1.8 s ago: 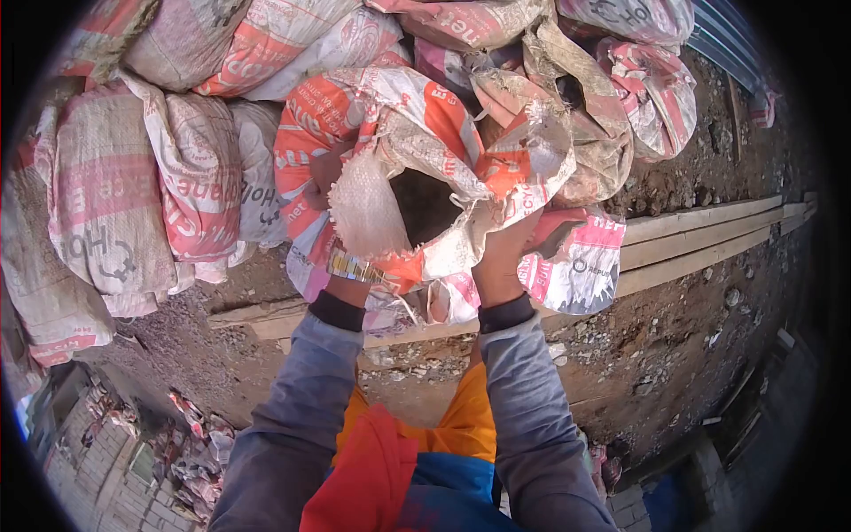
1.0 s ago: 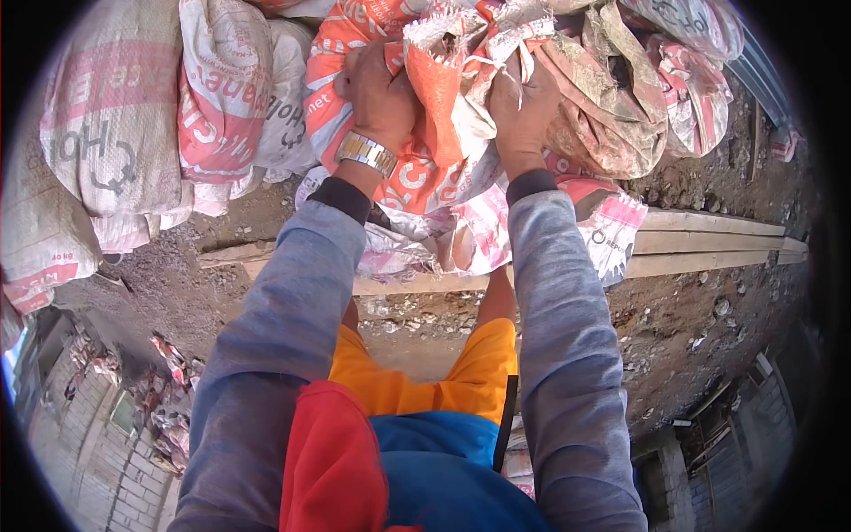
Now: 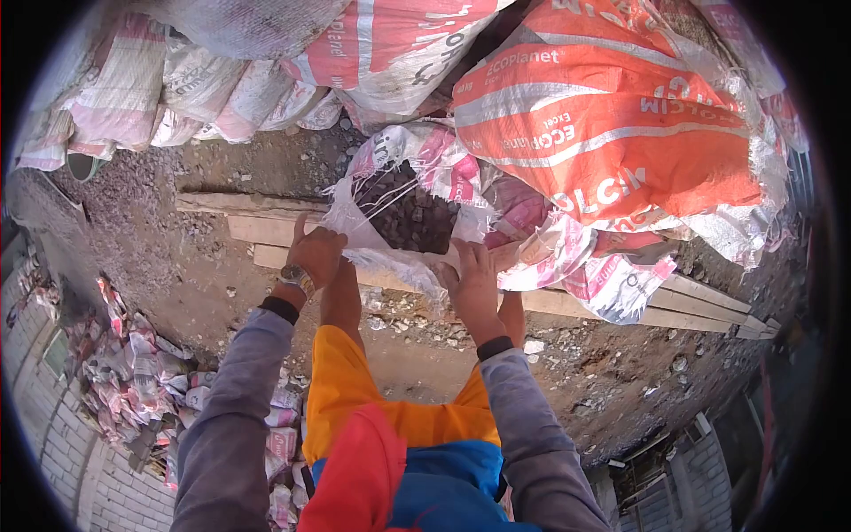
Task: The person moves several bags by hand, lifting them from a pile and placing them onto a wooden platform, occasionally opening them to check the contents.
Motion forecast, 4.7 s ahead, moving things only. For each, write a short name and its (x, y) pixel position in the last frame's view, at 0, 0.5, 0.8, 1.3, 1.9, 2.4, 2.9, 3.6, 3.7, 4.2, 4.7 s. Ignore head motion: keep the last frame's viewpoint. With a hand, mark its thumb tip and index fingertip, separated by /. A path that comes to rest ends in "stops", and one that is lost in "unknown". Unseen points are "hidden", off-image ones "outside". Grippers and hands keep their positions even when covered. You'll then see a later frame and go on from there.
frayed white and magenta sack of gravel: (406, 206) (418, 207) (415, 216) (412, 198) (431, 300) (646, 471) (719, 142) (684, 134) (680, 140) (706, 153) (704, 155)
left hand: (341, 249)/(345, 244) (374, 229)/(337, 212) (346, 250)/(339, 236) (357, 203)/(366, 205) (333, 315)/(344, 321) unknown
right hand: (445, 264)/(458, 241) (465, 218)/(483, 214) (490, 224)/(504, 218) (456, 173)/(450, 173) (534, 308)/(524, 316) (711, 519)/(704, 503) unknown

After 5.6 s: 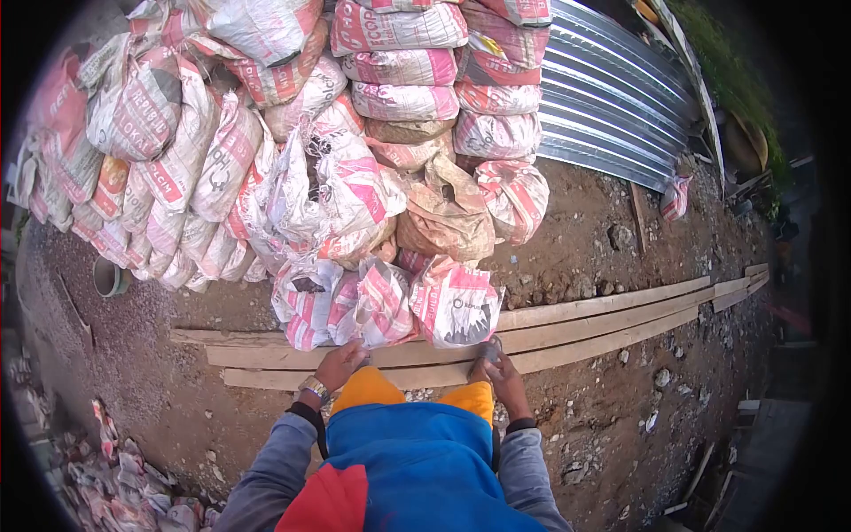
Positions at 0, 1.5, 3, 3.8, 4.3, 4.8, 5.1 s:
white Republic sack with red and grey print: (455, 303) (457, 297) (514, 255) (445, 210) (451, 214) (451, 208) (466, 196)
left hand: (362, 355)/(361, 340) (431, 276)/(426, 274) (524, 199)/(514, 196) (455, 184)/(449, 185) (467, 213)/(456, 206) (464, 210)/(457, 200) (449, 171)/(438, 170)
right hand: (487, 362)/(499, 351) (459, 313)/(455, 311) (566, 272)/(560, 255) (471, 207)/(467, 196) (470, 186)/(480, 170) (470, 181)/(480, 166) (488, 218)/(485, 192)

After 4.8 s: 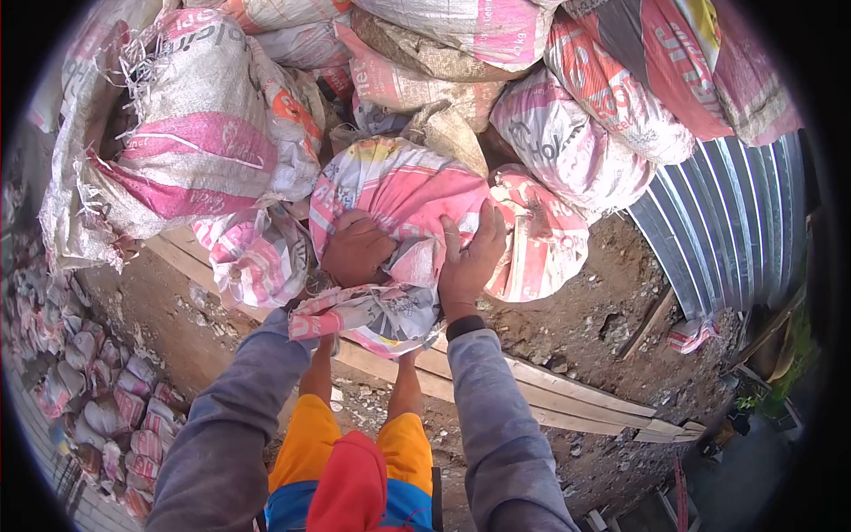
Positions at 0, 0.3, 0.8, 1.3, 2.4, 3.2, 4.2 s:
white Republic sack with red and grey print: (396, 226) (418, 269) (362, 260) (437, 222) stops
white and red Republic sack with yellow label: (392, 342) (392, 342) (392, 342) (392, 342) (401, 315) (390, 307) (531, 472)
left hand: (393, 267)/(390, 244) (398, 191)/(386, 168) (308, 292)/(289, 263) (308, 401)/(302, 378) (362, 304)/(366, 283) (351, 285)/(351, 282) (483, 486)/(490, 473)
right hand: (446, 217)/(490, 199) (382, 360)/(407, 319) (416, 212)/(431, 189) (406, 337)/(463, 314) (390, 368)/(389, 349) (398, 343)/(389, 341) (562, 522)/(554, 529)

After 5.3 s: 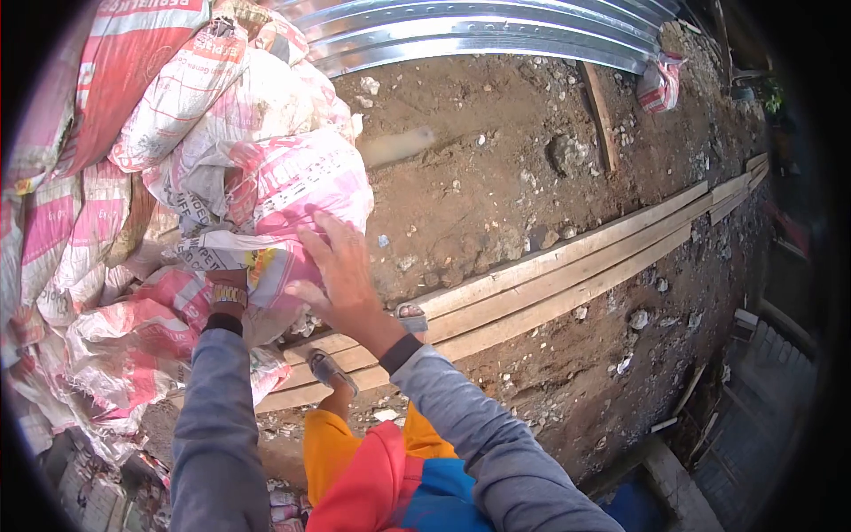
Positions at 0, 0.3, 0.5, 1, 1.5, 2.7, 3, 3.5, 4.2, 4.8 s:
white and red Republic sack with yellow label: (286, 219) (233, 227) (230, 237) (239, 226) (255, 227) (247, 252) (242, 284) stops
left hand: (238, 232)/(212, 209) (227, 223)/(194, 202) (193, 243)/(167, 227) (212, 252)/(182, 238) (183, 255)/(179, 254) (210, 260)/(187, 250) (186, 300)/(152, 281) (311, 456)/(303, 447) (374, 508)/(372, 499) (305, 509)/(304, 500)
right hand: (292, 280)/(299, 223) (251, 215)/(236, 155) (257, 210)/(240, 175) (265, 180)/(251, 154) (288, 179)/(288, 158) (220, 228)/(199, 205) (638, 303)/(665, 257) (549, 401)/(564, 379) (506, 417)/(508, 392) (384, 476)/(386, 460)

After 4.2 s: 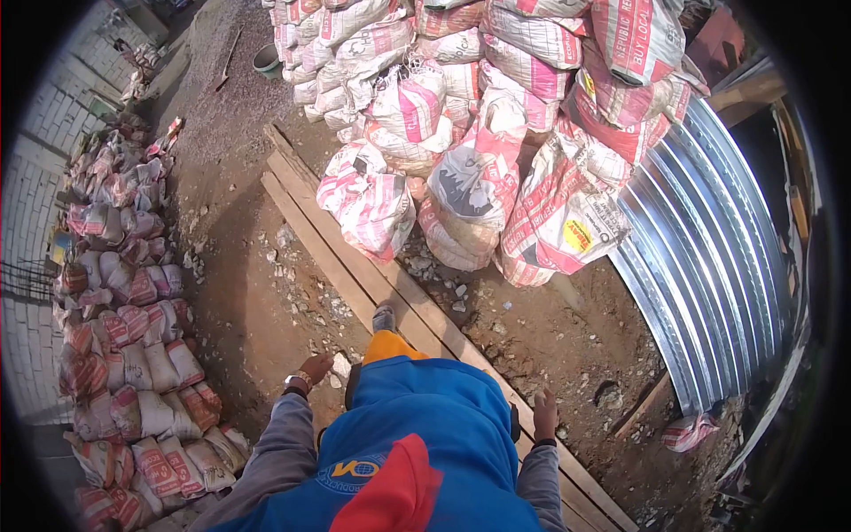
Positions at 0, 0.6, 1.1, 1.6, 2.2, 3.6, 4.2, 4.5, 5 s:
white and pale pink Holcim sack: (375, 213) (375, 213) (375, 213) (375, 213) (374, 204) (351, 215) (362, 202) (349, 232) (364, 219)
left hand: (331, 356)/(331, 354) (285, 286)/(287, 286) (303, 235)/(307, 233) (334, 181)/(338, 181) (366, 184)/(367, 178) (327, 164)/(329, 167) (332, 162)/(332, 162) (295, 194)/(298, 200) (337, 187)/(340, 186)
right hand: (537, 392)/(544, 387) (461, 331)/(467, 330) (444, 315)/(450, 318) (411, 224)/(419, 228) (371, 199)/(388, 197) (371, 179)/(372, 166) (359, 212)/(368, 206) (365, 242)/(397, 238) (372, 211)/(374, 206)

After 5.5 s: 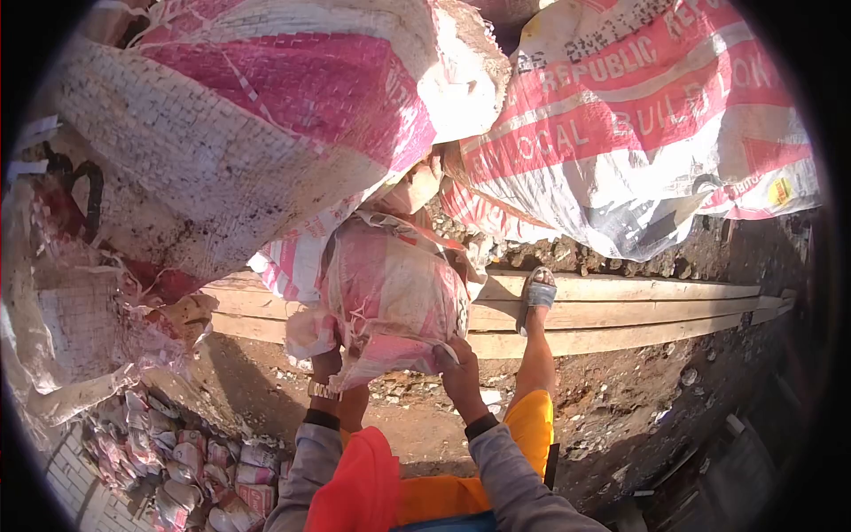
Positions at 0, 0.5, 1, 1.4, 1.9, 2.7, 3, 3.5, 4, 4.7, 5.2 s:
white and pale pink Holcim sack: (392, 293) (525, 422) hidden hidden (759, 94) (743, 88) (757, 106) (768, 147) (769, 129) stops
left hand: (329, 321)/(322, 302) (502, 371)/(503, 342) unknown
right hand: (435, 346)/(439, 358) (566, 460)/(549, 465) unknown

